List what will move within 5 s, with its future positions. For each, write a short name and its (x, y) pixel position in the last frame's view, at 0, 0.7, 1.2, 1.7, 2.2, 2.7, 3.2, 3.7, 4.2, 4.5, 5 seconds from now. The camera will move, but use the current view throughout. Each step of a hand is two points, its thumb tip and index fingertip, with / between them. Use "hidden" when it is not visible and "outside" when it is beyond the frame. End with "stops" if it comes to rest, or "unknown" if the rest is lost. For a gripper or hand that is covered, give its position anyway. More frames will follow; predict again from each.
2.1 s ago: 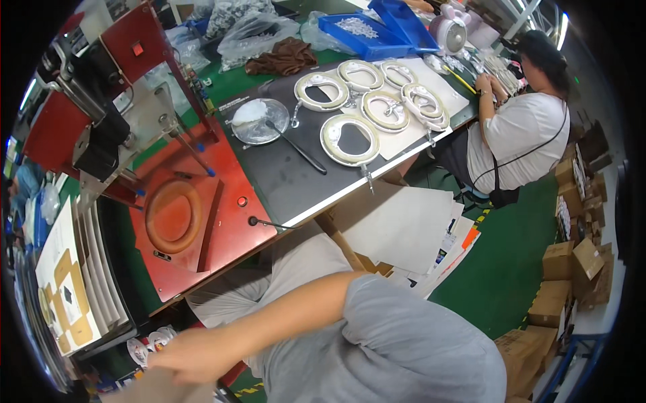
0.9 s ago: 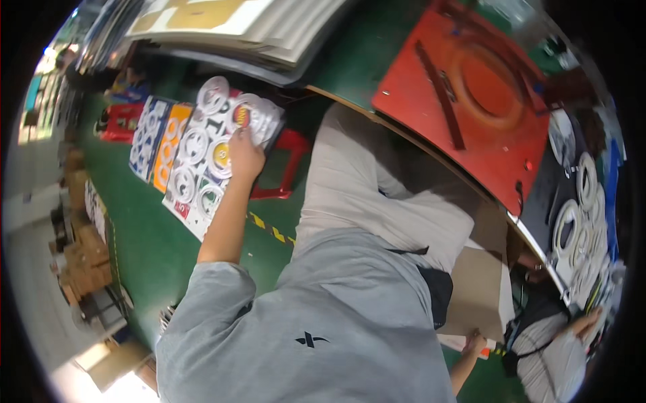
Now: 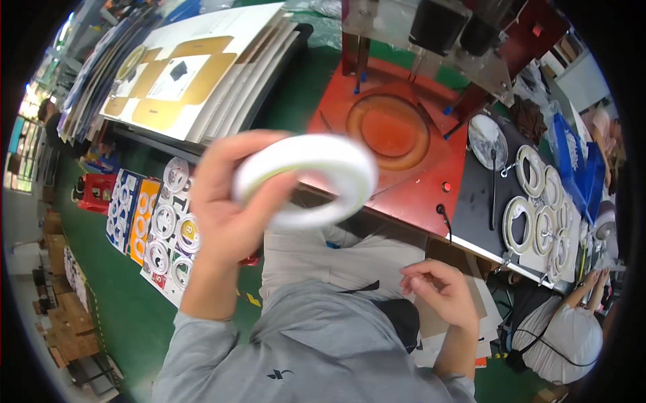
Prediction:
white plastic ring housing: (306, 181) (387, 125) (390, 133) stops
cream gear ring with grey strap and clasp: (129, 64) (129, 64) (129, 64) (135, 68) (169, 75) (158, 86) (125, 127) (298, 218) (357, 258) (361, 264) (396, 259)
white cardboard sheet with gold box print: (182, 71) (182, 71) (182, 71) (182, 71) (182, 71) (185, 80) (272, 124) (460, 315) (446, 318) (443, 296) (443, 296)
left hand: (293, 182)/(283, 149) (419, 174)/(429, 149) (178, 56)/(163, 44) (138, 68)/(128, 75) (145, 85)/(141, 78) (142, 94)/(143, 89) (112, 116)/(112, 100) (281, 175)/(286, 152) (337, 230)/(346, 213) (340, 239)/(344, 223) (356, 248)/(351, 213)
right hand: (414, 283)/(406, 275) (362, 269)/(356, 265) (370, 268)/(364, 263) (364, 273)/(360, 266) (241, 69)/(260, 73) (222, 63)/(233, 63) (341, 223)/(331, 184) (452, 383)/(454, 373) (448, 363)/(447, 358) (442, 342)/(439, 344) (410, 284)/(404, 266)

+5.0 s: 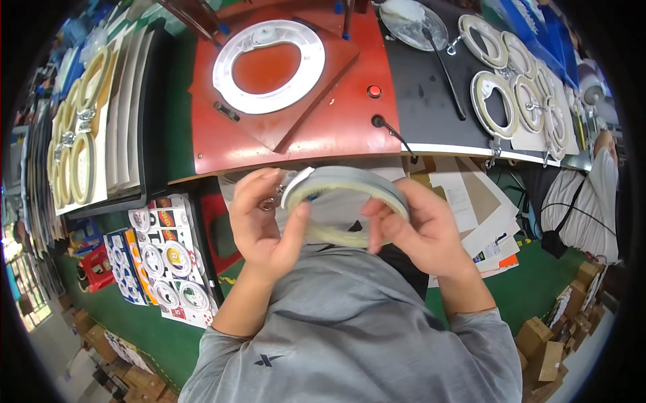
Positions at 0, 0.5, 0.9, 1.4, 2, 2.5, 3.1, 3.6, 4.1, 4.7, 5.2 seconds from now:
cream gear ring with grey strap and clasp: (345, 207) (373, 228) (396, 219) (389, 208) (387, 178) (350, 194) (331, 198) (359, 215) (357, 248) (353, 264) (292, 240)
black grease brush: (445, 76) (445, 76) (445, 76) (445, 76) (445, 76) (438, 64) (429, 24) (466, 100) (379, 173) (438, 252) (469, 71)
left hand: (302, 207)/(272, 175) (329, 245)/(333, 194) (337, 240)/(345, 205) (318, 237)/(312, 185) (314, 210)/(313, 175) (298, 217)/(290, 186) (269, 218)/(268, 187) (249, 205)/(258, 169) (252, 225)/(263, 197) (302, 276)/(319, 259) (214, 240)/(216, 218)
right hand: (378, 228)/(365, 206) (383, 263)/(372, 196) (397, 240)/(404, 182) (404, 233)/(422, 167) (407, 171)/(421, 112) (444, 81)/(455, 83) (444, 33)/(447, 35) (494, 126)/(481, 113) (441, 187)/(429, 165) (478, 265)/(470, 245) (479, 85)/(474, 76)

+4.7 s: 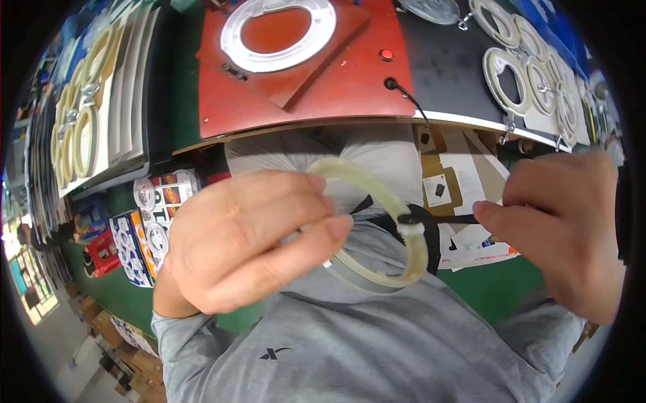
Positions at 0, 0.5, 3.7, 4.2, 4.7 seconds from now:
cream gear ring with grey strap and clasp: (363, 226) (296, 203) (255, 15) (278, 11) (278, 11)
black grease brush: (454, 219) (478, 44) (447, 46) stops
left hand: (307, 242)/(325, 218) (214, 207)/(215, 178) (273, 35)/(253, 21) (214, 97)/(203, 83) (198, 100)/(201, 89)
right hand: (498, 231)/(490, 206) (487, 58)/(483, 49) outside (399, 103)/(394, 55) (369, 69)/(376, 42)

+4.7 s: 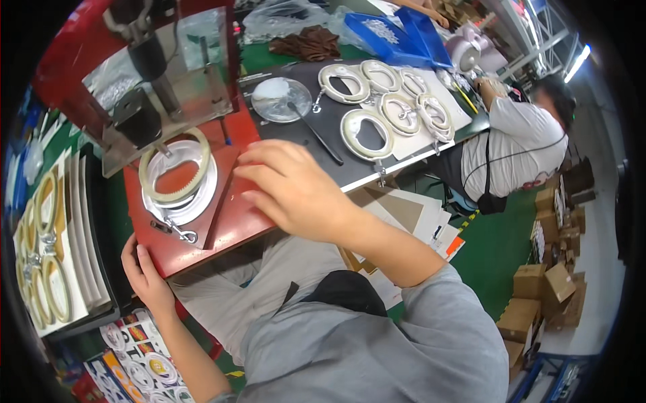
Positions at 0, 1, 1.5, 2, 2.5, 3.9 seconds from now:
left hand: (137, 248)/(136, 236) (180, 210)/(175, 204) (166, 222)/(164, 214) (167, 222)/(165, 217) (169, 235)/(166, 219) (154, 196)/(151, 181)
right hand: (249, 197)/(247, 174) (209, 182)/(195, 174) (206, 182)/(187, 181) (199, 187)/(187, 181) (202, 184)/(189, 179) (200, 212)/(184, 204)

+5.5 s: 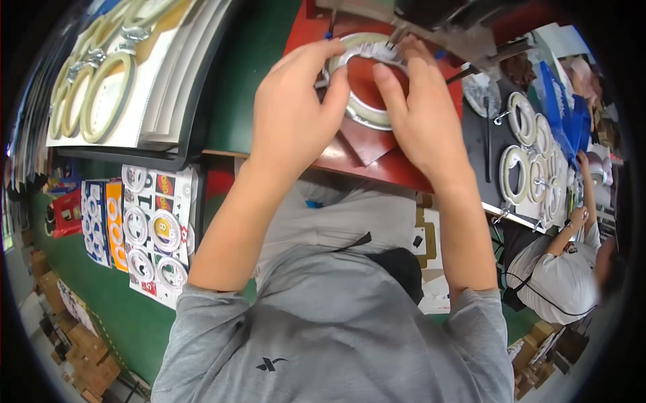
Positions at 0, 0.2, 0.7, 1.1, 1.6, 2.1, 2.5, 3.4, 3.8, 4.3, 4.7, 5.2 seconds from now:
white plastic ring housing: (371, 84) (379, 83) (366, 79) (377, 163) (446, 210) (558, 227) (557, 211) (562, 195) stops
cream gear ring with grey strap and clasp: (371, 80) (378, 80) (364, 77) (380, 166) (445, 210) (558, 227) (557, 211) (562, 195) stops
white plastic ring housing: (165, 231) (165, 231) (165, 231) (165, 231) (165, 231) (165, 231) (165, 231) (165, 231) (165, 231) (164, 232) (163, 232) (180, 226)
left hand: (341, 70)/(339, 47) (343, 65)/(329, 36) (334, 65)/(313, 56) (349, 230)/(340, 190) (414, 255)/(420, 218) (405, 303)/(407, 297) (401, 282)/(401, 279) (411, 270)/(409, 266) (382, 247)/(382, 244) (201, 188)/(201, 184) (176, 212)/(155, 211) (171, 221)/(159, 220)
right hand: (381, 72)/(408, 45) (512, 118)/(547, 90) unknown

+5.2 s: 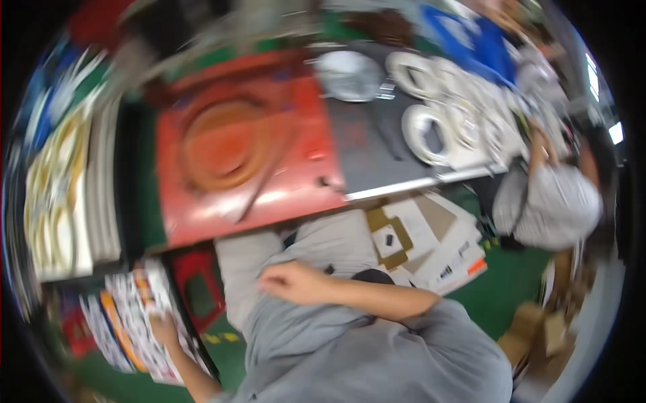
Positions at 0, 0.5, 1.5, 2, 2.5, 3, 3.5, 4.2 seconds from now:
black grease brush: (382, 131) (382, 131) (382, 131) (382, 131) (382, 131) (382, 131) (382, 131) (372, 72)
white plastic ring housing: (162, 315) (174, 296) (221, 141) stops
cream gear ring with grey strap and clasp: (63, 237) (63, 237) (63, 237) (63, 233) (172, 271) (302, 237) (298, 219) (300, 220)
left hand: (165, 310)/(155, 312) (146, 301)/(140, 280) (61, 236)/(50, 224) (57, 215)/(58, 198) (116, 252)/(106, 238) (256, 265)/(254, 241) (260, 247)/(254, 222) (262, 243)/(256, 220)
right hand: (262, 287)/(265, 289) (216, 311)/(198, 280) (250, 183)/(227, 163) (273, 297)/(261, 292) (237, 337)/(205, 275) (323, 246)/(325, 222) (398, 138)/(407, 127) (386, 85)/(390, 83)

